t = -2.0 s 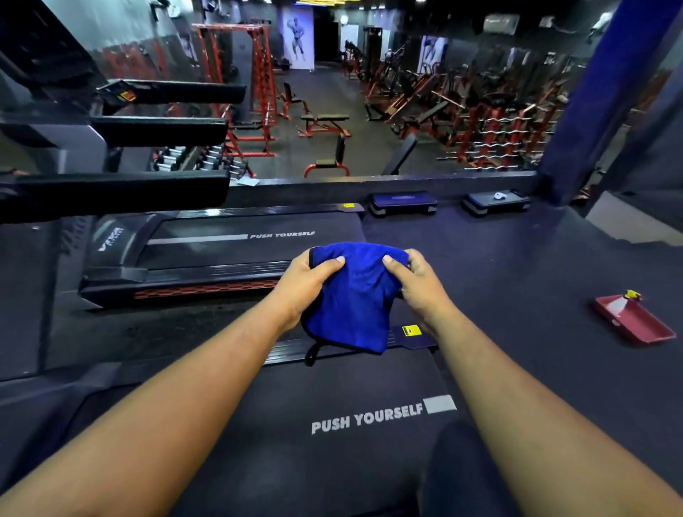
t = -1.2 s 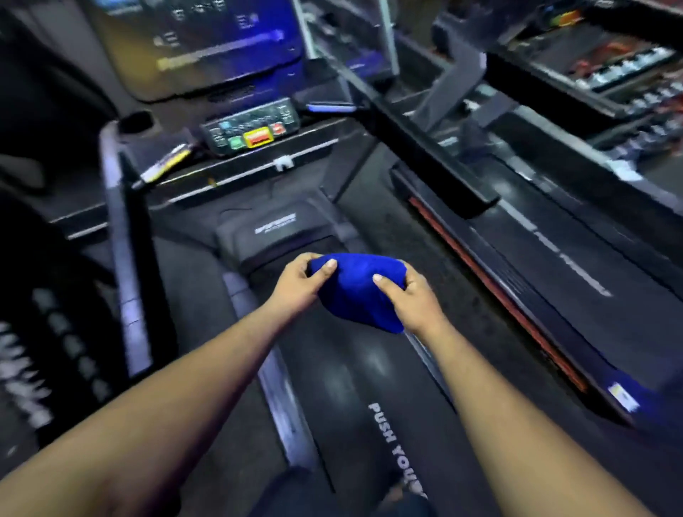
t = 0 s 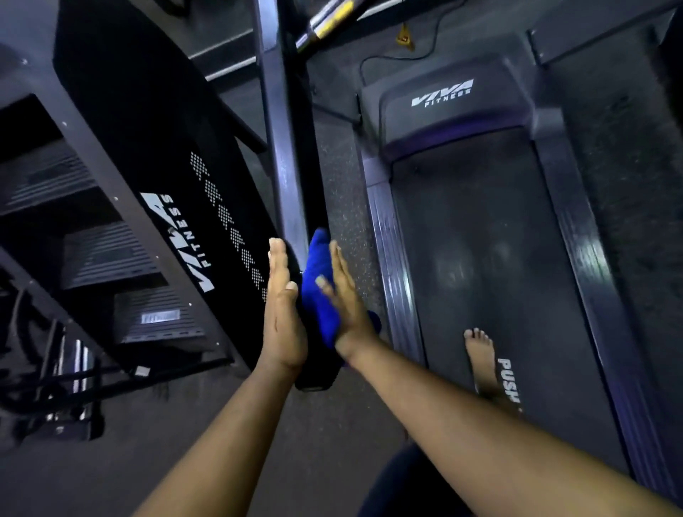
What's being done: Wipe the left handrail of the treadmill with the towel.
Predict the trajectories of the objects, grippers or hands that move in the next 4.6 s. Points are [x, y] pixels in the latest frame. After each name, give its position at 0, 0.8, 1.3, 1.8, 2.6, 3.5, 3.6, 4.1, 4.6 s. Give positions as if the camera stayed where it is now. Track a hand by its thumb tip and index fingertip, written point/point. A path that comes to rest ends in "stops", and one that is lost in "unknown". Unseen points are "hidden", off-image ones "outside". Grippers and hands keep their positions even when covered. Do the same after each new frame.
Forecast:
blue towel: [318, 286] [293, 162] [284, 100] [300, 112] [305, 147] [307, 203] [304, 228] [321, 287] [333, 322]
left hand: [293, 279]/[281, 242] [290, 172]/[269, 152] [307, 154]/[276, 142] [304, 157]/[264, 144] [295, 151]/[266, 149] [271, 222]/[246, 208] [284, 266]/[258, 244] [277, 291]/[256, 257] [302, 306]/[275, 276]
right hand: [310, 274]/[331, 245] [292, 166]/[303, 136] [278, 85]/[281, 59] [261, 109]/[251, 82] [301, 155]/[307, 130] [279, 218]/[264, 196] [280, 234]/[263, 208] [299, 296]/[291, 250] [334, 330]/[325, 295]

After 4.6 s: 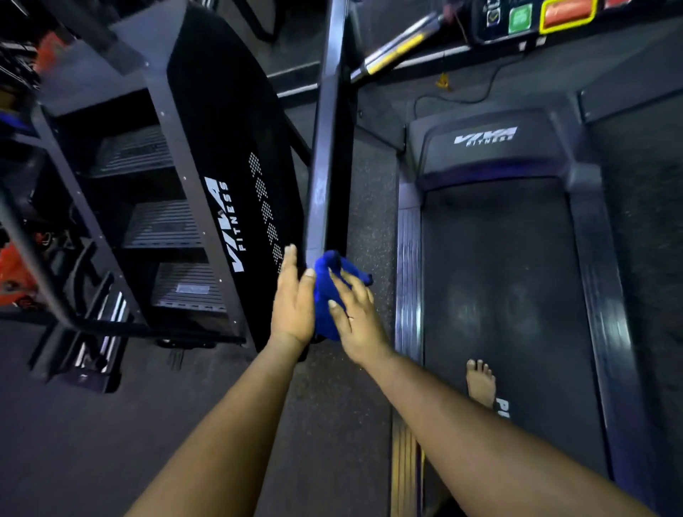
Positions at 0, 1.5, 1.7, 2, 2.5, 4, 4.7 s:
blue towel: [332, 293] [398, 63] [372, 27] [369, 65] [372, 72] [318, 1] outside
left hand: [308, 271]/[293, 247] [368, 53]/[359, 55] [353, 34]/[342, 36] [335, 45]/[327, 43] [334, 44]/[324, 29] [316, 27]/[298, 33] [324, 24]/[303, 31]
right hand: [331, 299]/[330, 271] [403, 21]/[411, 4] outside [361, 67]/[372, 54] [351, 69]/[379, 50] [316, 18]/[316, 2] outside

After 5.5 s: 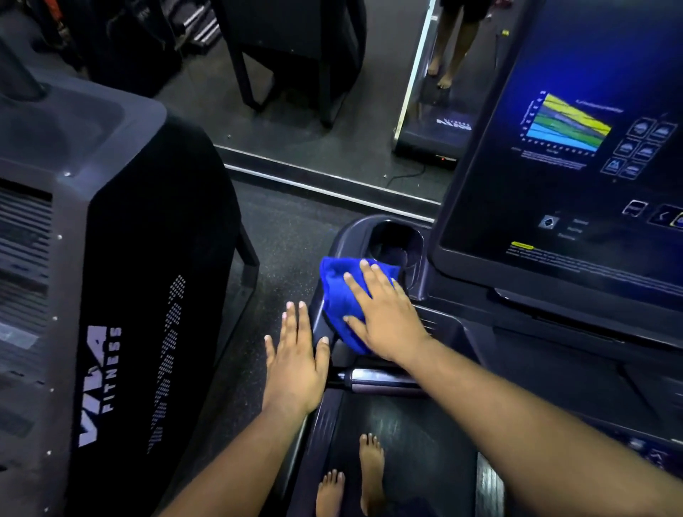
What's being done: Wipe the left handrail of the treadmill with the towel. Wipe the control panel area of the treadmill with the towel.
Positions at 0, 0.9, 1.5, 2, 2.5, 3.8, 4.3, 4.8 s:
blue towel: [350, 296] [375, 332] [547, 456] outside outside outside outside outside
left hand: [320, 338]/[297, 305] [356, 345]/[338, 311] [568, 412]/[573, 397] outside outside outside outside outside
right hand: [351, 309]/[356, 266] [392, 366]/[389, 317] [600, 466]/[594, 407] outside outside outside outside outside

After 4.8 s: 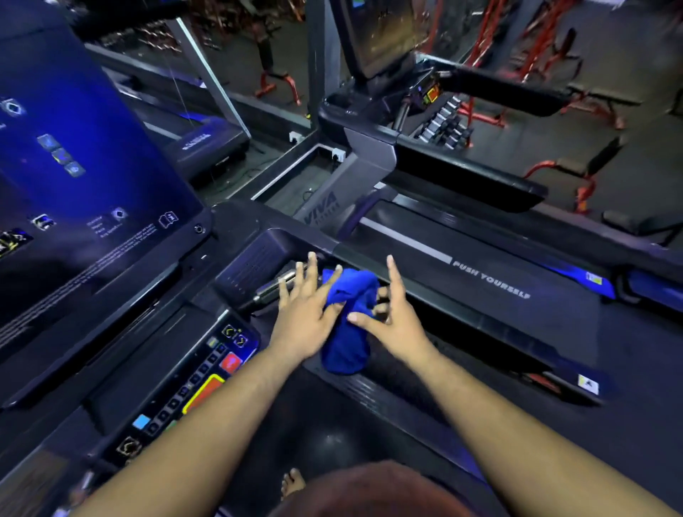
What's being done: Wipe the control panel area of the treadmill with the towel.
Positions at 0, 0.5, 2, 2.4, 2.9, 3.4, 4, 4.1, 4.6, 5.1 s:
blue towel: [348, 320] [512, 378] [403, 295] [381, 289] [366, 291] [366, 283] [353, 277] [381, 294] [379, 295] [385, 296]
left hand: [347, 301]/[347, 270] [519, 342]/[504, 338] [355, 299]/[343, 258] [318, 298]/[313, 258] [310, 294]/[302, 255] [323, 297]/[301, 255] [325, 296]/[303, 255] [326, 298]/[304, 256] [331, 296]/[315, 254] [332, 299]/[328, 252]
right hand: [355, 320]/[383, 265] [526, 343]/[537, 344] [394, 296]/[391, 265] [386, 296]/[362, 278] [368, 295]/[349, 286] [365, 290]/[342, 268] [360, 292]/[339, 275] [385, 310]/[364, 298] [397, 305]/[368, 280] [400, 304]/[374, 283]

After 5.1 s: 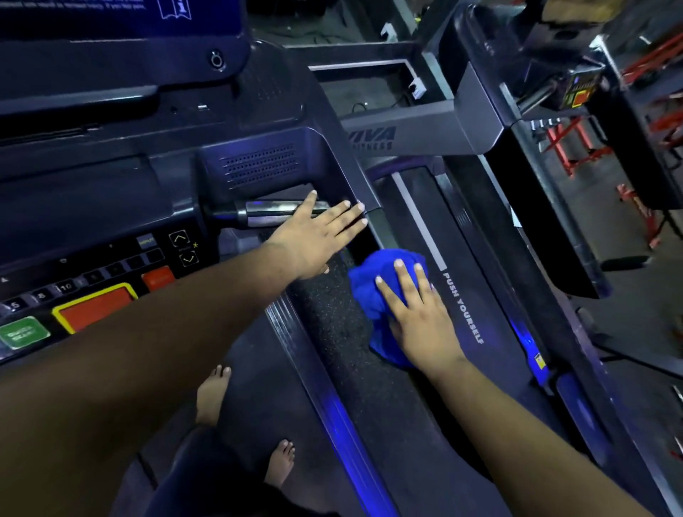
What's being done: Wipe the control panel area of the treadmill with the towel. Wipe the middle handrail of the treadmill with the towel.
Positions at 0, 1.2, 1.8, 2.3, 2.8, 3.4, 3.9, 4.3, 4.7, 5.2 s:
blue towel: [387, 302] [434, 390] [427, 392] [443, 411] [475, 453] [506, 496] [495, 496] [498, 489] [554, 516] [519, 497]
left hand: [329, 266]/[362, 212] [388, 363]/[425, 313] [378, 371]/[413, 318] [401, 394]/[432, 340] [448, 460]/[461, 396] [498, 487]/[477, 469] [501, 479]/[479, 462] [511, 483]/[482, 462] outside [549, 502]/[519, 473]
right hand: [396, 320]/[387, 281] [434, 407]/[427, 364] [432, 400]/[419, 363] [439, 415]/[454, 374] [468, 454]/[484, 413] [519, 515]/[511, 478] [515, 499]/[513, 452] [517, 494]/[516, 457] [570, 487]/[569, 454] [529, 489]/[519, 445]

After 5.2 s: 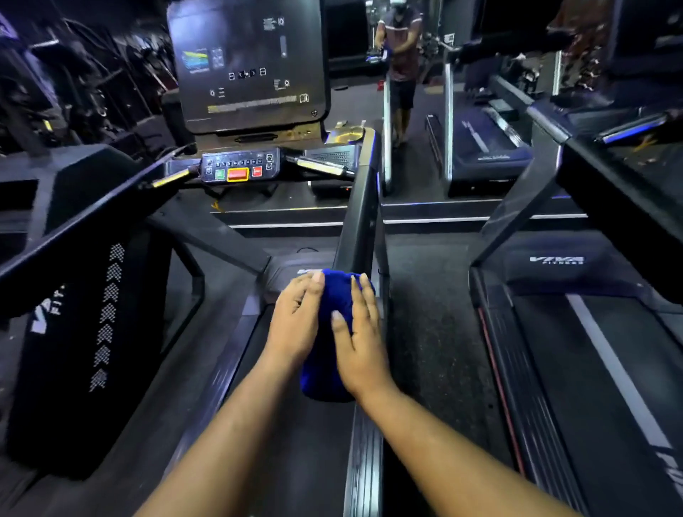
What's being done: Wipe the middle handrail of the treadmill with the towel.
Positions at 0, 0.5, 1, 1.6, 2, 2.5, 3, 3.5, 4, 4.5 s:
blue towel: [331, 330] [357, 311] [355, 271] [360, 293] [349, 270] [357, 282] [361, 261] [364, 246] [366, 249] [355, 216]
left hand: [320, 276]/[336, 290] [350, 254]/[347, 268] [347, 251]/[314, 237] [347, 254]/[323, 238] [344, 251]/[310, 231] [368, 253]/[337, 238] [371, 251]/[338, 236] [378, 232]/[344, 221] stops
right hand: [338, 313]/[355, 277] [364, 283]/[370, 259] [353, 242]/[346, 228] [363, 273]/[370, 260] [343, 246]/[351, 224] [353, 266]/[369, 247] [356, 254]/[370, 236] [361, 233]/[362, 216] [368, 238]/[372, 234] [358, 198]/[365, 182]

